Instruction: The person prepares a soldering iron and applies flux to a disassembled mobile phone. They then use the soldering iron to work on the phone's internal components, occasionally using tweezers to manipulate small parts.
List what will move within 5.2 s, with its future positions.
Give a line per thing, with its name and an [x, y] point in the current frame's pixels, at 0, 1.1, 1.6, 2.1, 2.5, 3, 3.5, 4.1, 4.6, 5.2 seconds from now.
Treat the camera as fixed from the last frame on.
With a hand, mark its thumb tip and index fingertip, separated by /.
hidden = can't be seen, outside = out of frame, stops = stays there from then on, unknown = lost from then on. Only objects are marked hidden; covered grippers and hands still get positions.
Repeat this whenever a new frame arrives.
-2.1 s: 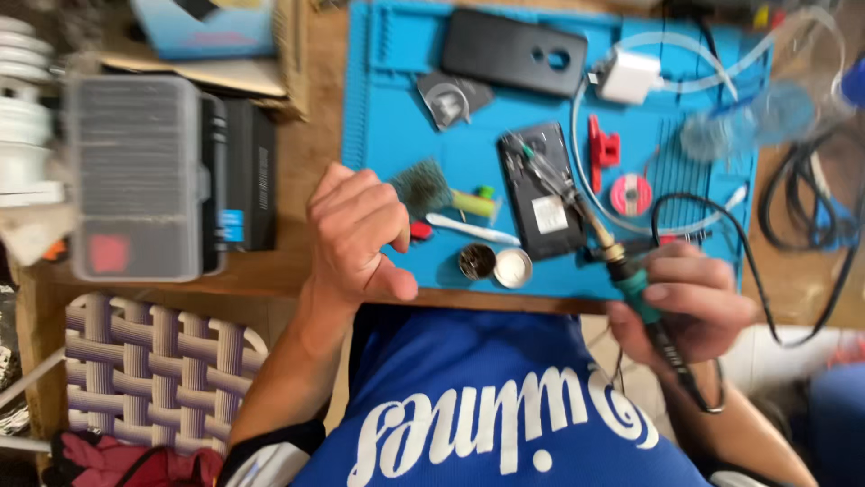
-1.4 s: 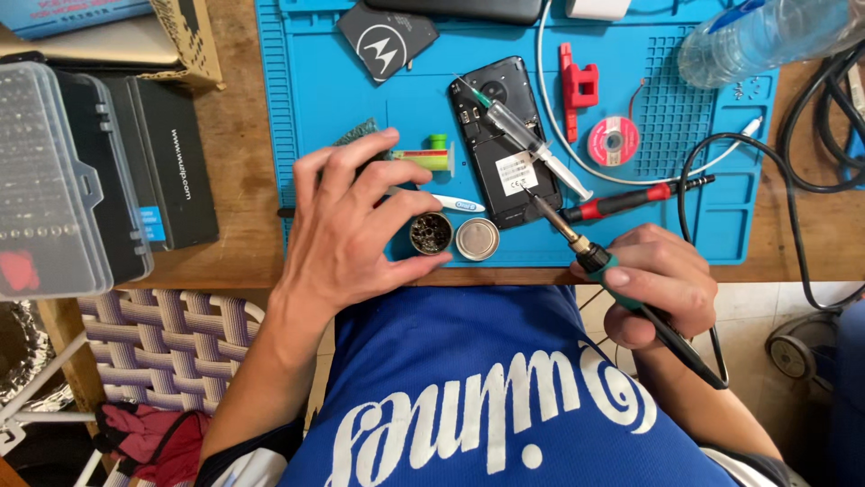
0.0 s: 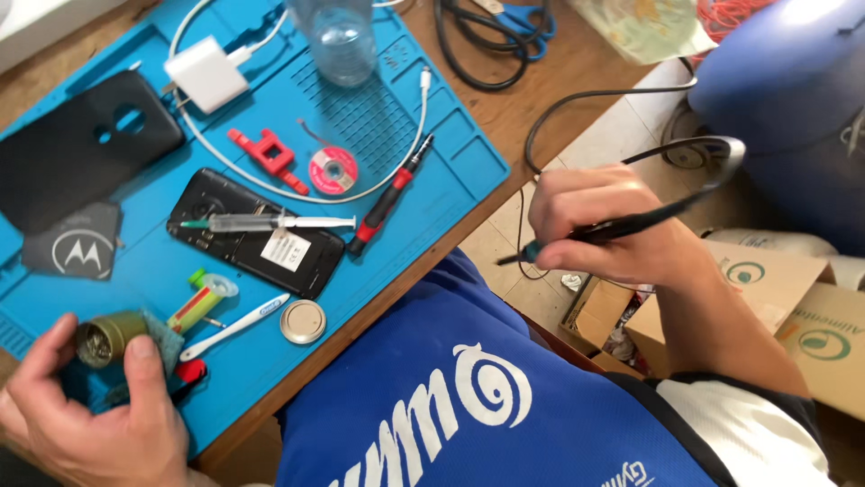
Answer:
small gold tin with brass wool: [111, 338] [119, 340] [128, 340] [129, 341] [131, 340] [133, 340] [133, 338] [134, 337] [130, 333] [117, 333]
left hand: [141, 333]/[70, 328] [150, 333]/[81, 323] [165, 335]/[91, 326] [165, 336]/[96, 324] [164, 334]/[98, 323] [169, 339]/[101, 322] [168, 336]/[100, 319] [171, 332]/[105, 319] [168, 329]/[95, 314] [152, 328]/[80, 317]
right hand: [537, 263]/[561, 258] [477, 222]/[472, 214] [486, 192]/[481, 184] [486, 185]/[486, 178] [517, 180]/[519, 185] [571, 148]/[583, 138] [583, 159]/[576, 186] [630, 169]/[595, 174] [621, 179]/[575, 169] [536, 198]/[493, 181]

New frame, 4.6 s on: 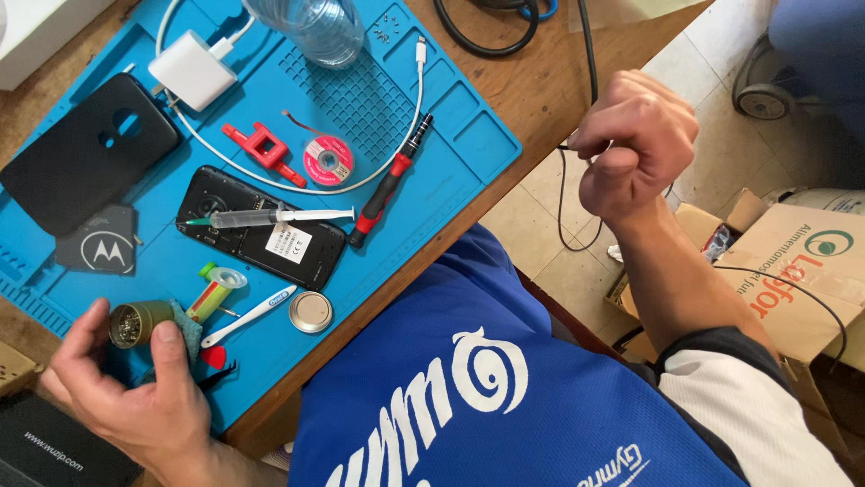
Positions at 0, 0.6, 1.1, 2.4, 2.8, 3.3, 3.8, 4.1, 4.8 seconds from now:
small gold tin with brass wool: [139, 323] [128, 324] [132, 314] [90, 322] stops
clear flux syringe with green needle: [266, 218] [266, 218] [266, 218] [266, 218] [266, 218] [222, 260] [53, 413] [95, 408] [169, 333]
left hand: [164, 322]/[100, 309] [149, 321]/[85, 312] [155, 313]/[96, 299] [89, 333]/[61, 316] [201, 228]/[214, 207] [149, 255]/[163, 262] outside [71, 406]/[61, 427] [89, 416]/[130, 437]
right hand: [619, 156]/[577, 143] [506, 188]/[472, 164] [497, 191]/[465, 169] [356, 212]/[342, 200] [347, 259]/[353, 225] [357, 244]/[368, 219] [245, 351]/[241, 323] [261, 429]/[222, 368] [210, 303]/[219, 282]

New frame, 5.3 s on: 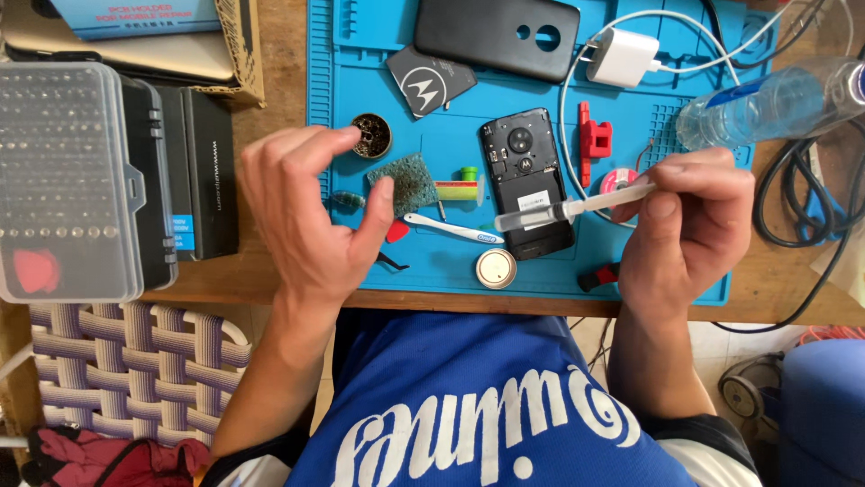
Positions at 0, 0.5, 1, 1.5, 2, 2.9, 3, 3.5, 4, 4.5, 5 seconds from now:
small gold tin with brass wool: [370, 137] [370, 137] [370, 137] [292, 165] [338, 201] [423, 219] [431, 225] [442, 232] stops
clear flux syringe with green needle: [557, 212] [619, 217] [538, 169] [487, 184] [454, 155] [442, 153] stops
left hand: [382, 177]/[351, 138] [394, 172]/[370, 126] [378, 168]/[347, 105] [313, 191]/[225, 139] [347, 230]/[288, 175] [433, 236]/[407, 188] [440, 238]/[424, 193] [448, 241]/[451, 200] stops
right hand: [668, 195]/[663, 181] [693, 198]/[678, 189] [609, 193]/[656, 213] [529, 199]/[566, 214] [483, 199]/[519, 199] [495, 297]/[509, 256] [497, 297]/[516, 268] [499, 301]/[505, 277] [512, 305]/[516, 273] [506, 324]/[523, 294] [494, 322]/[506, 277]

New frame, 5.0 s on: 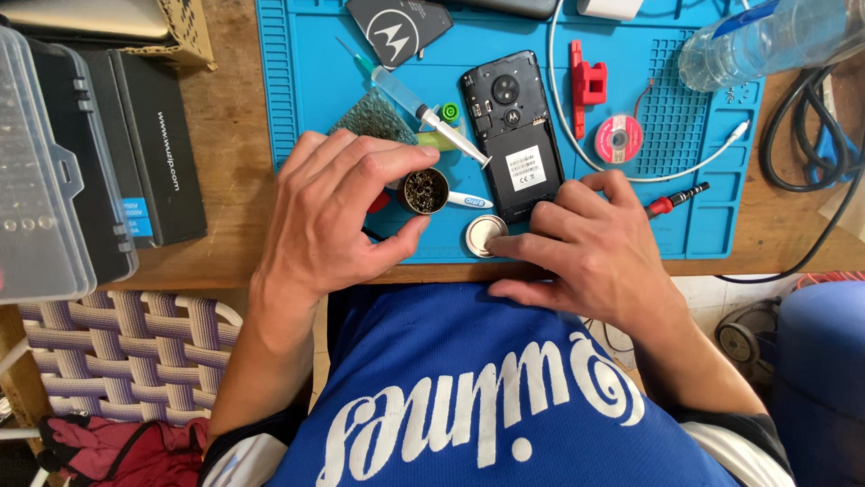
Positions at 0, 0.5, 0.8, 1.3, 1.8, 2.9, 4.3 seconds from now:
small gold tin with brass wool: [423, 191] [424, 187] [423, 188] [434, 210] [476, 235] [522, 249] [499, 248]
round tin lid with blue label: [485, 237] [486, 237] [486, 237] [489, 242] [572, 233] [509, 226] [475, 249]
left hand: [428, 200]/[430, 157] [428, 198]/[430, 155] [428, 197]/[430, 157] [445, 222]/[426, 174] [480, 268]/[455, 166] [517, 289]/[485, 224] [506, 284]/[489, 212]
right hand: [484, 289]/[495, 240] [522, 329]/[530, 327] [493, 339]/[542, 311] [469, 272]/[485, 217] [564, 269]/[564, 222] [526, 278]/[541, 196] [514, 285]/[508, 212]

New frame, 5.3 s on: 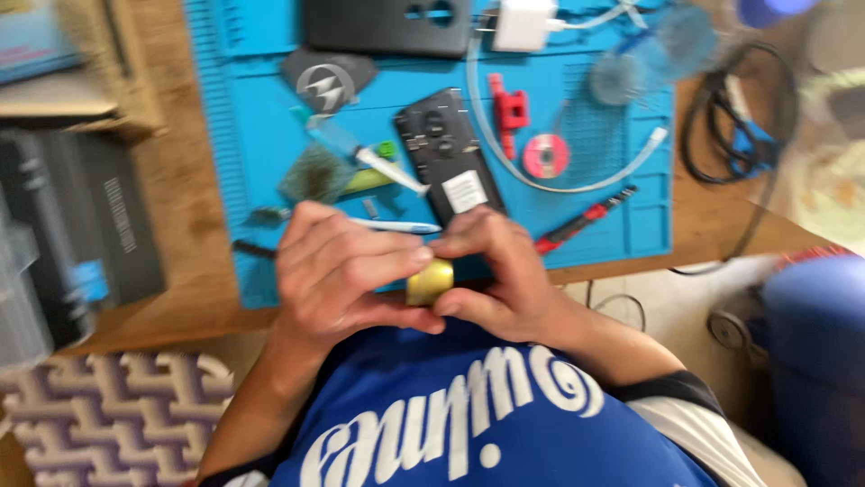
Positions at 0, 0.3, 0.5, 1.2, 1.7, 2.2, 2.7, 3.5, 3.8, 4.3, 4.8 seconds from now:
small gold tin with brass wool: [430, 281] [368, 246] [256, 166] [247, 162] stops
round tin lid with blue label: [409, 284] [346, 249] [238, 171] [245, 161] stops
red and black precision screwdriver: [578, 225] [578, 225] [561, 235] [634, 261] [605, 215] [618, 229] [609, 222] [560, 225] [552, 206] [545, 207] [502, 204]
small metal screwdriver bit: [370, 207] [370, 207] [370, 207] [370, 207] [370, 207] [363, 216] [371, 225] [427, 244] hidden hidden hidden
blue and white toothbrush: [385, 225] [385, 225] [385, 225] [385, 225] [372, 248] stops
left hand: [448, 316]/[422, 255] [396, 267]/[349, 219] [271, 179]/[235, 130] [350, 220]/[339, 220] [350, 201]/[364, 199] [354, 207]/[346, 216] [353, 203]/[349, 221] [421, 236]/[402, 248] [390, 207]/[427, 221] [329, 176]/[347, 180] [263, 185]/[263, 175]
right hand: [442, 311]/[438, 250] [492, 262]/[480, 265] [533, 256]/[528, 260] [613, 296]/[668, 261] [599, 239]/[658, 211] [608, 229]/[661, 229] [608, 227]/[656, 203] [595, 226]/[623, 206] [583, 213]/[614, 194] [557, 225]/[599, 198] [512, 214]/[538, 220]

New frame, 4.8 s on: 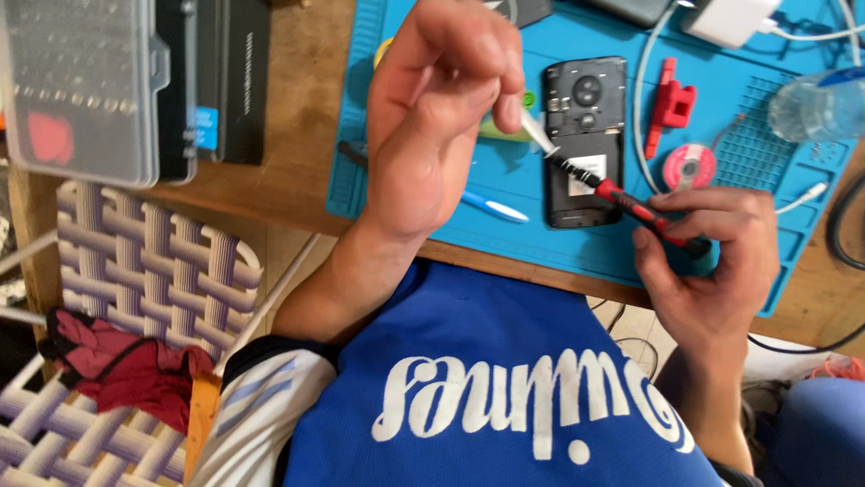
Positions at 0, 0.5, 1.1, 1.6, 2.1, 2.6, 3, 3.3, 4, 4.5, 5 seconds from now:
left hand: [484, 82]/[487, 72] [301, 62]/[340, 98] [242, 36]/[273, 48] [132, 35]/[120, 15] [136, 55]/[117, 41] [364, 55]/[360, 57] [398, 82]/[387, 83] [407, 97]/[395, 93] [514, 213]/[515, 223] [550, 247]/[529, 231] [551, 235]/[529, 224]
right hand: [644, 219]/[675, 237] [357, 359]/[341, 323] [321, 382]/[318, 348] [332, 386]/[373, 353] [315, 393]/[385, 358] [319, 380]/[379, 352] [367, 340]/[360, 351] [365, 334]/[373, 339] [711, 279]/[691, 280] [745, 205]/[768, 212] [738, 179]/[755, 171]

